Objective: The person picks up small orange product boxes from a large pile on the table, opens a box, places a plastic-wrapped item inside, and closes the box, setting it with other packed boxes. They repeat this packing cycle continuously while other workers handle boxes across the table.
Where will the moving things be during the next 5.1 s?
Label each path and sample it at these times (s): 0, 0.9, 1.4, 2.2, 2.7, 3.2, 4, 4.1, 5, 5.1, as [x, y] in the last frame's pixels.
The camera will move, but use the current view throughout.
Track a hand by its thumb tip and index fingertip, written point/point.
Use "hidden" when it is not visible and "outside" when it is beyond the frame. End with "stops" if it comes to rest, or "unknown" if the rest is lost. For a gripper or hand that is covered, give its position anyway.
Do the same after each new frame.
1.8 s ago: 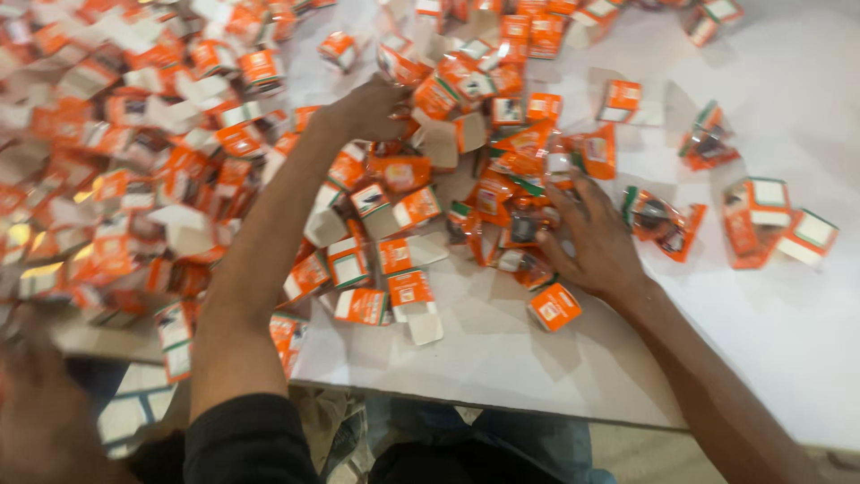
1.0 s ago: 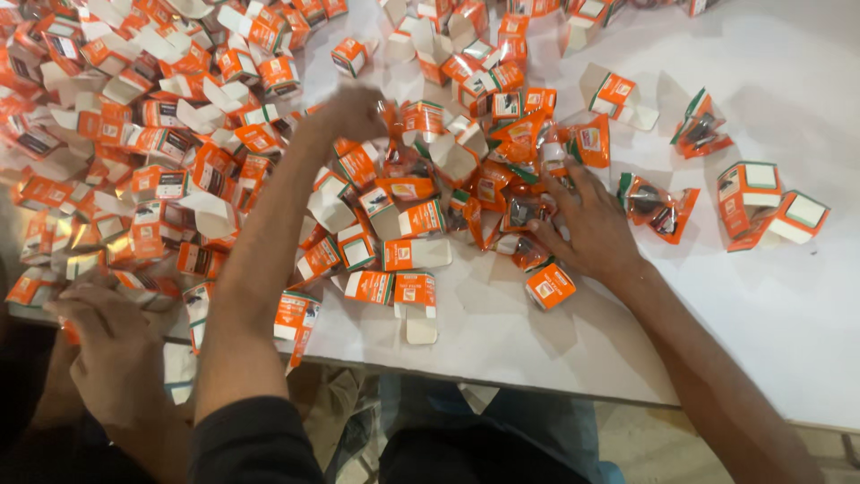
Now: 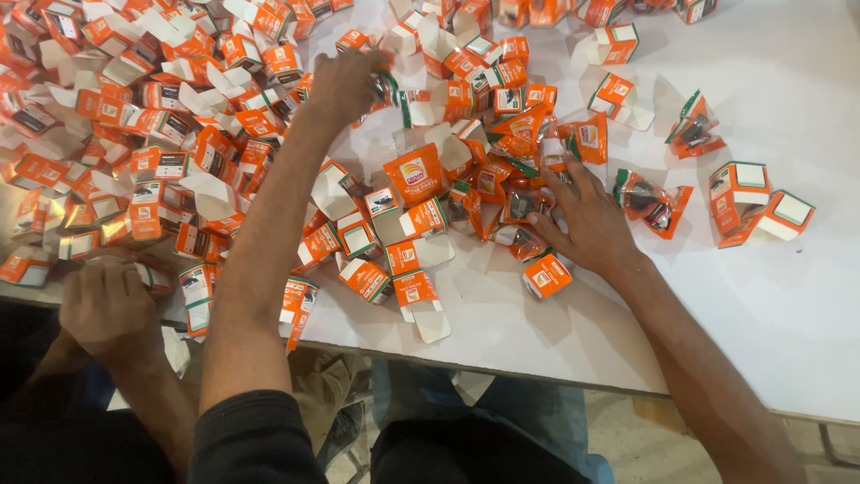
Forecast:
small orange box: [546, 277] [546, 277] [546, 277] [533, 290] [658, 289] hidden hidden hidden hidden hidden
small orange box: hidden hidden hidden hidden hidden hidden [530, 306] [528, 304] [435, 303] [439, 303]
small orange box: [418, 298] [418, 298] [418, 298] [418, 298] [418, 298] [418, 298] [398, 242] [388, 218] stops
small orange box: [364, 278] [364, 278] [364, 278] [364, 278] [364, 278] [364, 278] [344, 237] hidden hidden hidden
small orange box: [411, 255] [411, 255] [411, 255] [411, 255] [411, 255] [411, 255] [381, 213] hidden hidden hidden
small orange box: [422, 219] [422, 219] [422, 219] [422, 219] hidden hidden [402, 182] [389, 156] hidden hidden
orange plastic-wrapped item: [414, 175] [414, 175] [414, 175] [414, 175] [414, 175] [414, 175] [416, 148] [410, 122] hidden hidden
left hand: [381, 90]/[393, 57] [451, 64]/[455, 16] [416, 129]/[419, 104] [401, 73]/[383, 67] [530, 211]/[557, 195] [509, 180]/[502, 181] [438, 263]/[394, 202] [423, 245]/[366, 182] [456, 317]/[429, 284] [457, 316]/[429, 281]
right hand: [533, 219]/[547, 169] [570, 203]/[590, 163] [559, 201]/[576, 162] [522, 314]/[534, 269] [646, 304]/[676, 272] [652, 151]/[695, 96] [524, 325]/[547, 289] [525, 322]/[547, 289] [395, 113]/[398, 86] [410, 92]/[404, 80]

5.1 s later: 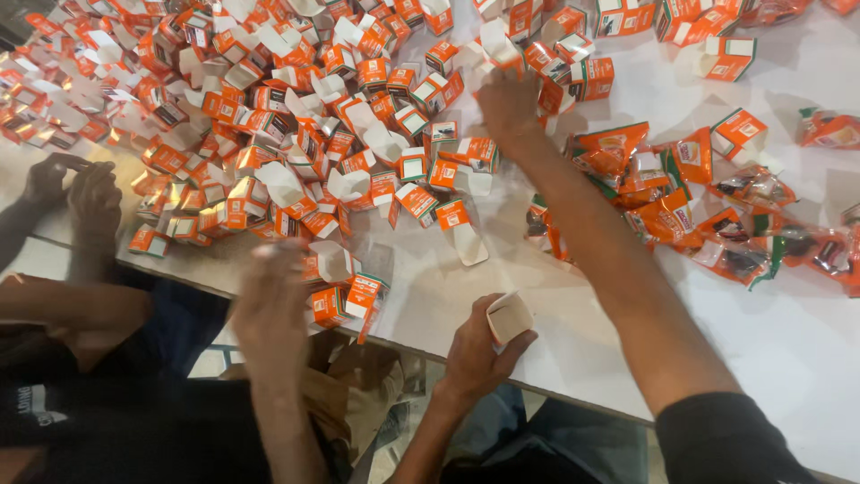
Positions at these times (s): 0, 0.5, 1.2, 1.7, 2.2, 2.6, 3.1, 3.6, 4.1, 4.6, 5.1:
small orange box: [509, 319] [561, 305] [562, 319] [546, 318] [560, 309] [570, 315] [573, 321] [575, 310] [575, 318] [734, 289] [734, 289]
small orange box: [458, 226] [458, 226] [458, 226] [458, 226] [458, 226] [458, 226] [458, 226] [458, 226] [458, 226] [461, 233] [542, 261]
orange plastic-wrapped item: hidden [626, 340] [569, 326] [557, 326] [561, 328] hidden hidden hidden hidden hidden hidden
orange plastic-wrapped item: [542, 223] [542, 223] [542, 223] [542, 223] [542, 223] [542, 223] [542, 223] [542, 223] [542, 223] [542, 223] [631, 295]
left hand: [528, 335]/[501, 295] [574, 348]/[554, 296] [573, 356]/[564, 305] [573, 355]/[560, 291] [565, 349]/[545, 301] [550, 349]/[559, 330] [553, 367]/[562, 339] [560, 343]/[561, 328] [548, 364]/[566, 349] [443, 235]/[480, 224] [535, 296]/[524, 238]
right hand: [495, 103]/[490, 90] [643, 346]/[639, 311] [572, 351]/[576, 323] [567, 332]/[574, 308] [558, 365]/[592, 315] [564, 360]/[565, 334] [572, 366]/[576, 337] [576, 342]/[578, 327] [568, 372]/[577, 351] [561, 280]/[578, 235] [650, 312]/[659, 282]

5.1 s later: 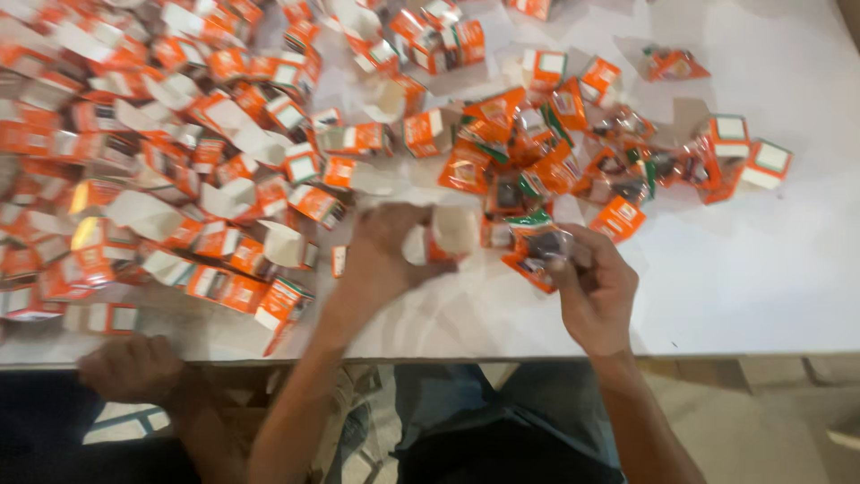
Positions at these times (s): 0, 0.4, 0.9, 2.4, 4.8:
small orange box: [450, 234] [507, 298] [511, 308] [507, 300] [508, 282]
orange plastic-wrapped item: [535, 249] [509, 298] [509, 310] hidden hidden
left hand: [452, 269]/[429, 215] [507, 324]/[494, 277] [511, 336]/[505, 285] [493, 328]/[498, 289] unknown
right hand: [554, 259]/[556, 230] [518, 345]/[510, 290] [516, 325]/[507, 305] [515, 329]/[510, 288] [514, 309]/[521, 273]

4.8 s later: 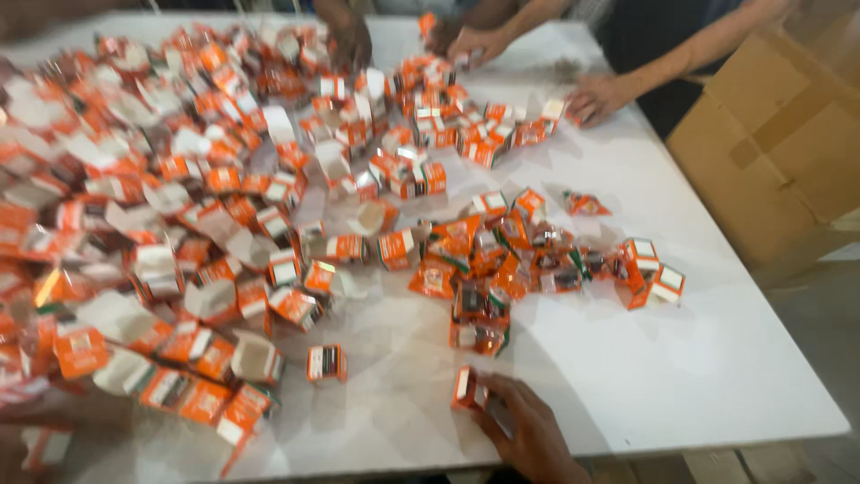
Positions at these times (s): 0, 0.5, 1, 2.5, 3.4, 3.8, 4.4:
small orange box: [469, 389] [467, 388] [469, 394] [459, 396] [468, 398] [563, 341] [563, 341]
small orange box: [396, 249] [396, 249] [396, 249] [396, 249] [396, 249] [401, 250] [462, 389]
orange plastic-wrapped item: [480, 336] [480, 336] [480, 336] [480, 336] [480, 336] [477, 328] [507, 389]
right hand: [476, 417]/[481, 379] [475, 415]/[480, 375] [475, 423]/[482, 382] [469, 415]/[470, 392] [480, 423]/[476, 402] [474, 352]/[469, 305] [521, 390]/[524, 377]

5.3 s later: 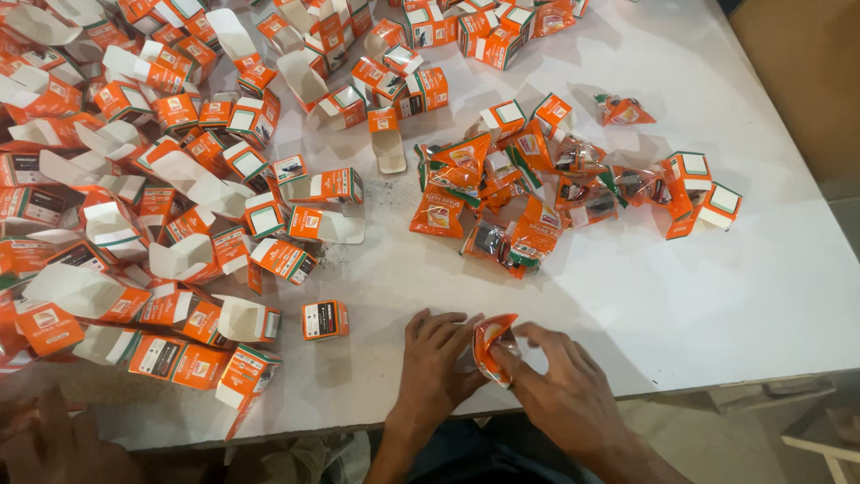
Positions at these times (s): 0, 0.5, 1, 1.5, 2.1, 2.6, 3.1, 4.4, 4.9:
small orange box: [489, 352] [477, 343] [476, 335] [474, 340] [466, 338] [519, 324] [720, 194] stops
small orange box: hidden hidden [337, 175] [337, 175] [337, 175] [337, 175] [330, 172] [485, 344] [470, 344]
orange plastic-wrapped item: [494, 344] [476, 345] [474, 337] hidden hidden hidden hidden hidden hidden
orange plastic-wrapped item: [492, 245] [492, 245] [492, 245] [492, 245] [492, 245] [492, 245] [498, 252] [566, 341] [540, 350]
left hand: [492, 372]/[482, 317] [488, 361]/[475, 314] [478, 358]/[455, 316] [471, 356]/[466, 343] [473, 368]/[467, 352] [428, 347]/[429, 321] [358, 203]/[333, 144] [491, 356]/[485, 298] [494, 365]/[459, 318]
right hand: [511, 377]/[492, 346] [478, 344]/[481, 324] [476, 376]/[487, 322] [486, 355]/[494, 350] [483, 362]/[476, 343] [515, 344]/[520, 319] [494, 266]/[493, 235] [585, 344]/[585, 311] [542, 375]/[562, 337]

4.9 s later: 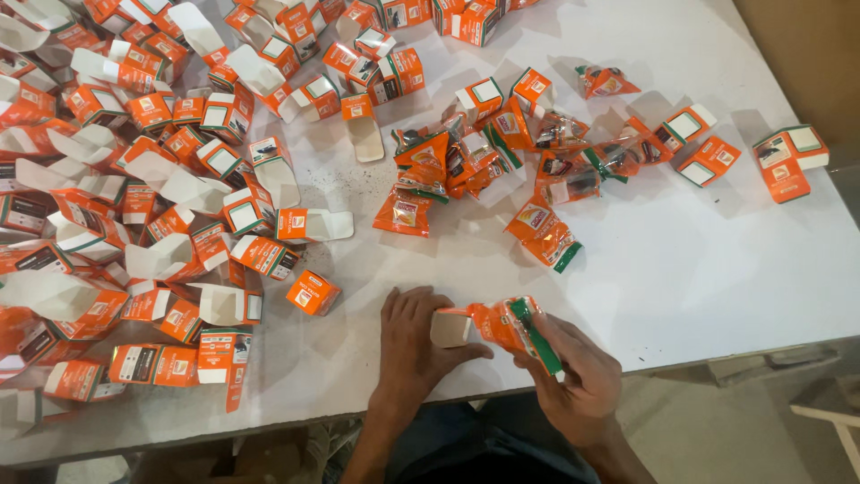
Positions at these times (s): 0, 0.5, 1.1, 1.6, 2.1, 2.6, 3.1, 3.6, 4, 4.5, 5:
small orange box: [451, 328] [460, 327] [464, 333] [469, 328] [470, 326] [459, 327] [459, 332] [463, 327] [453, 330] [469, 325] [463, 303]
orange plastic-wrapped item: [517, 331] [461, 330] [462, 338] [541, 354] [508, 379] [460, 330] [452, 344] [478, 333] [456, 334] [470, 329] hidden
left hand: [482, 348]/[444, 302] [486, 346]/[466, 303] [473, 357]/[473, 307] [491, 354]/[470, 305] [484, 346]/[464, 304] [481, 342]/[470, 302] [482, 349]/[474, 301] [491, 344]/[473, 302] [489, 344]/[479, 302] [495, 348]/[477, 302] [472, 339]/[449, 301]
right hand: [525, 356]/[543, 317] [472, 355]/[472, 324] [465, 361]/[470, 330] [554, 333]/[543, 313] [504, 354]/[503, 318] [480, 352]/[466, 333] [473, 356]/[460, 323] [507, 317]/[490, 301] [496, 331]/[486, 331] [492, 335]/[479, 327] [466, 347]/[469, 298]

